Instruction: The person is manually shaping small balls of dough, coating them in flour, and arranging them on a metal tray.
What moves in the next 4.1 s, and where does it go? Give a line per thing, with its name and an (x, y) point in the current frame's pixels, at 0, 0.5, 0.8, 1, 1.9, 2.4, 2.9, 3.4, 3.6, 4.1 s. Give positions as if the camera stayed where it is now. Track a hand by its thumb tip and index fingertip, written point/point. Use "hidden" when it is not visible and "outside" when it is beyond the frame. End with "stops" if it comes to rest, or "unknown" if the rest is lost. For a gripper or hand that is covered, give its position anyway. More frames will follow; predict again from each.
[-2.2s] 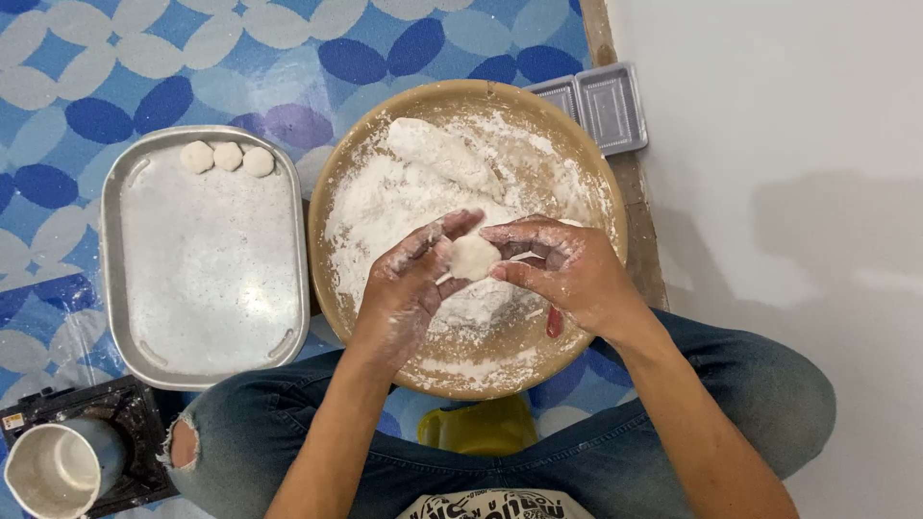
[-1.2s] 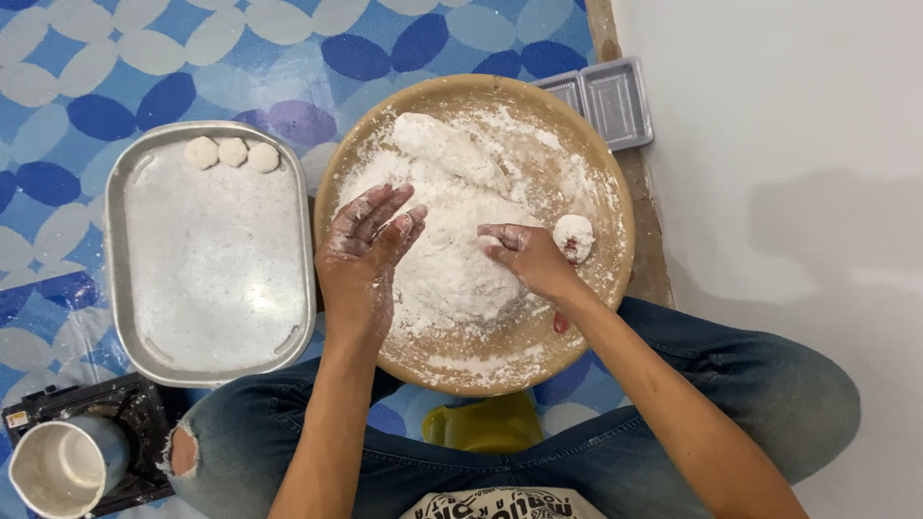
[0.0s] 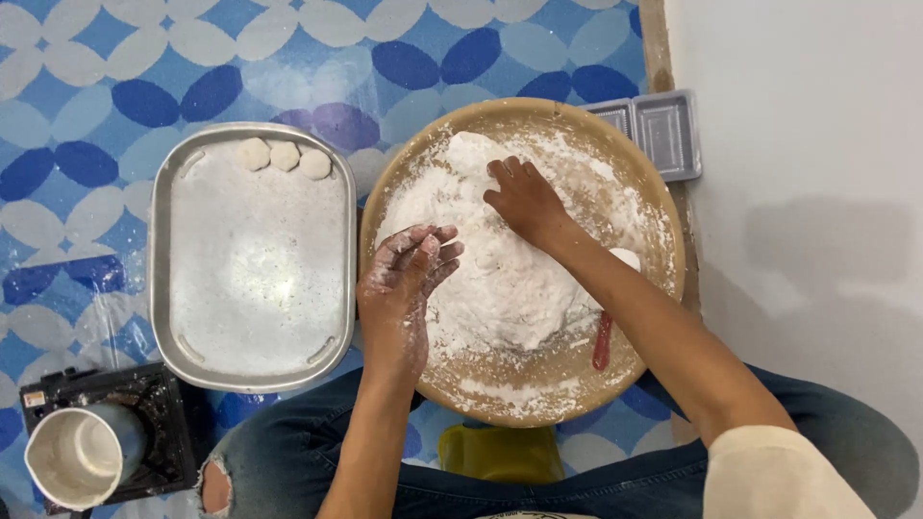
small flattened dough round: hidden (486, 233) (508, 258) (519, 279) (517, 278) (508, 266) (508, 285) (486, 281) (453, 262) (461, 256)
left hand: (426, 242)/(430, 229) (479, 252)/(473, 232) (492, 278)/(489, 244) (499, 289)/(495, 258) (510, 283)/(507, 269) (501, 282)/(491, 268) (510, 316)/(494, 263) (462, 268)/(464, 249) (423, 249)/(440, 236) (416, 245)/(439, 228)
right hand: (504, 203)/(493, 200) (501, 242)/(503, 221) (526, 272)/(531, 244) (534, 289)/(517, 244) (543, 272)/(528, 248) (531, 279)/(527, 249) (534, 285)/(534, 259) (529, 283)/(507, 253) (471, 314)/(480, 282) (423, 353)/(436, 307)

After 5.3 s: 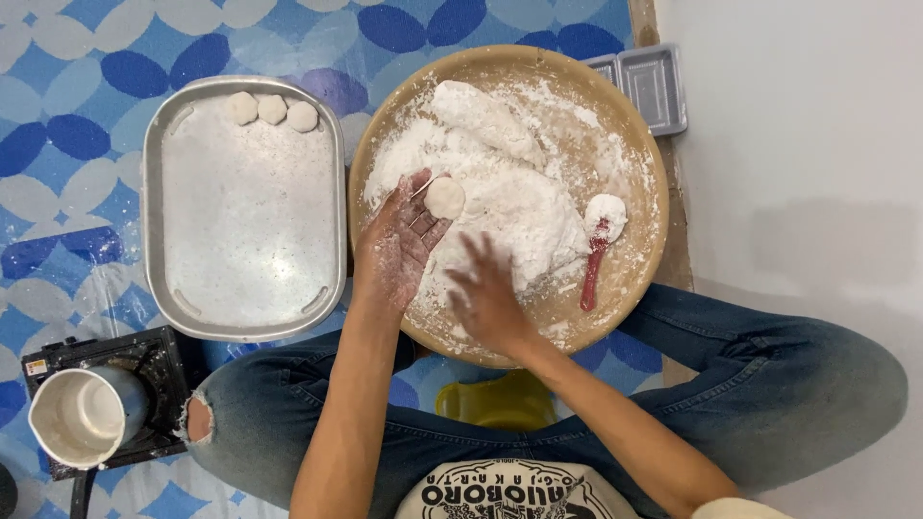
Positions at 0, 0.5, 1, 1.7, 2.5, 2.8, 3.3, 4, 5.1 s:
small flattened dough round: (444, 198) (507, 224) (510, 230) (524, 233) (532, 245) (533, 230) (521, 233) hidden (538, 125)
left hand: (394, 187)/(421, 172) (476, 215)/(494, 203) (472, 215)/(492, 209) (509, 233)/(497, 217) (514, 252)/(508, 231) (509, 249)/(502, 224) (501, 232)/(494, 217) (467, 203)/(471, 201) (450, 193)/(450, 187)
right hand: (445, 287)/(447, 267) (506, 276)/(511, 212) (501, 293)/(490, 245) (517, 255)/(523, 226) (547, 249)/(554, 229) (562, 227)/(541, 217) (534, 238)/(536, 215) (557, 117)/(557, 99) (546, 135)/(534, 106)

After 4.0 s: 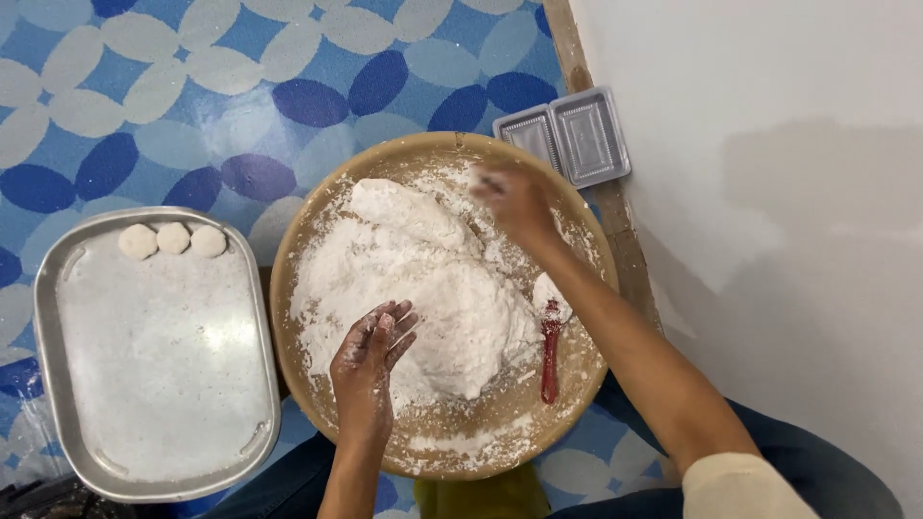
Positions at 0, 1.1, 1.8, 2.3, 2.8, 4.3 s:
small flattened dough round: hidden (461, 196) hidden hidden hidden (438, 367)
left hand: (383, 323)/(394, 308) (362, 315)/(365, 300) (319, 327)/(322, 314) (326, 325)/(327, 312) (332, 325)/(334, 306) (421, 372)/(412, 346)
right hand: (480, 185)/(478, 163) (471, 206)/(454, 176) (405, 244)/(375, 239) (388, 256)/(383, 248) (407, 243)/(397, 240) (452, 381)/(453, 334)

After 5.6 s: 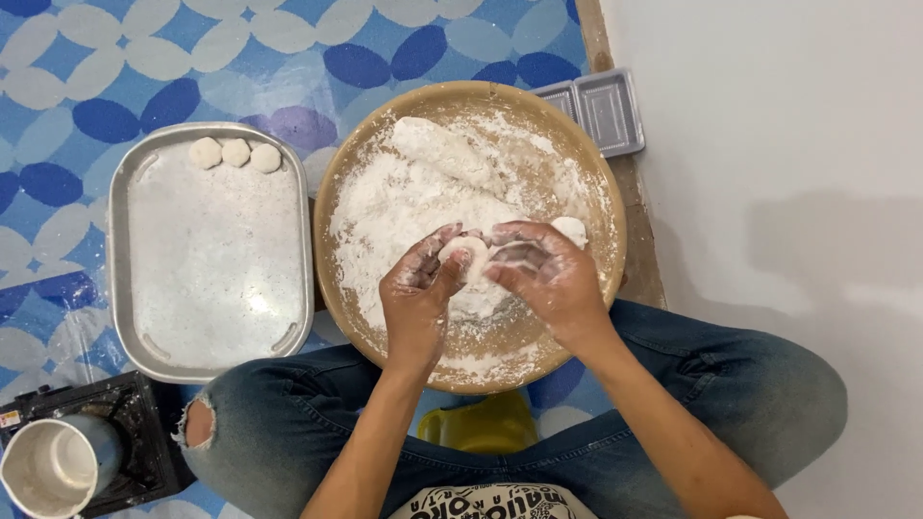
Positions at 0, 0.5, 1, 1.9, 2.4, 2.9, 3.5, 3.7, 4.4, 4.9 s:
small flattened dough round: (463, 257) (407, 242) (126, 172) (173, 178) (155, 183) stops
floured dough log: (447, 154) (447, 154) (447, 154) (447, 154) (447, 154) (447, 154) (447, 154) (447, 154) (447, 154) (433, 176)
left hand: (461, 255)/(451, 230) (405, 248)/(398, 211) (104, 175)/(103, 152) (180, 199)/(155, 171) (177, 192)/(139, 167) (269, 129)/(296, 201) (425, 221)/(457, 186) (492, 228)/(457, 181) (468, 230)/(455, 195) (442, 217)/(467, 178)
right hand: (492, 271)/(502, 230) (433, 257)/(437, 229) (144, 163)/(143, 137) (433, 289)/(434, 281) (524, 297)/(518, 290) (512, 243)/(515, 226) (508, 264)/(471, 236) (510, 225)/(495, 207) (479, 253)/(476, 251) (473, 215)/(482, 194)

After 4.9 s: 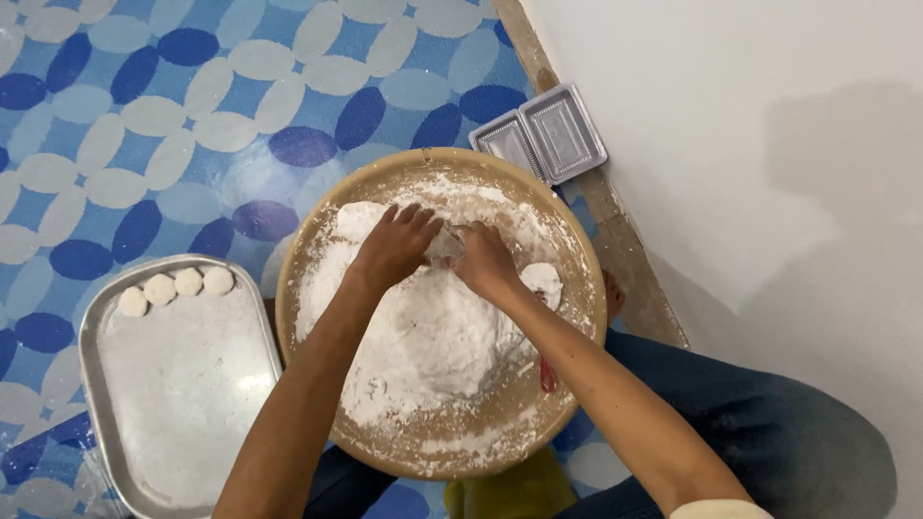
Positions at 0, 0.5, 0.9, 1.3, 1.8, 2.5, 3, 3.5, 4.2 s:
floured dough log: (399, 229) (401, 236) (400, 238) (392, 242) (381, 241) stops
small dough ball: hidden hidden (447, 237) (464, 236) (504, 241) (420, 276) (355, 303) (369, 343) (417, 272)
left hand: (422, 265)/(438, 220) (424, 265)/(434, 222) (418, 258)/(424, 238) (451, 248)/(444, 228) (459, 228)/(447, 195) (335, 271)/(377, 282) (331, 303)/(322, 289) (334, 299)/(374, 306) (413, 287)/(412, 276)
right hand: (450, 262)/(457, 235) (453, 251)/(450, 232) (450, 258)/(448, 223) (452, 247)/(456, 229) (517, 234)/(514, 218) (412, 367)/(410, 300) (474, 309)/(478, 281) (454, 258)/(457, 256) (442, 266)/(446, 242)

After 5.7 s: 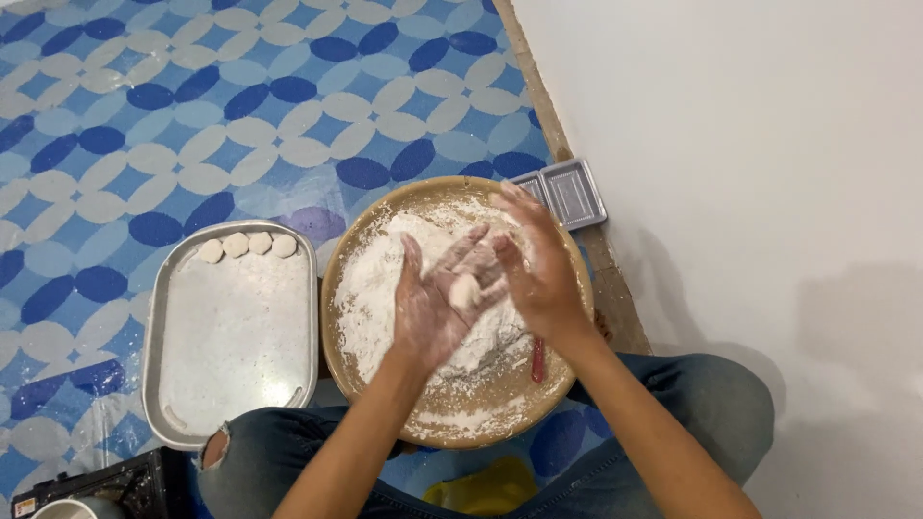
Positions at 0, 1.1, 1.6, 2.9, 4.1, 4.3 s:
small dough ball: (464, 293) (436, 317) hidden hidden hidden (449, 284)
left hand: (394, 232)/(483, 224) (350, 259)/(441, 240) (394, 255)/(476, 255) (389, 355)/(375, 256) (443, 227)/(446, 194) (386, 221)/(476, 236)
right hand: (491, 235)/(490, 190) (405, 327)/(399, 241) (397, 353)/(390, 219) (410, 316)/(419, 220) (402, 290)/(406, 200) (438, 244)/(432, 160)

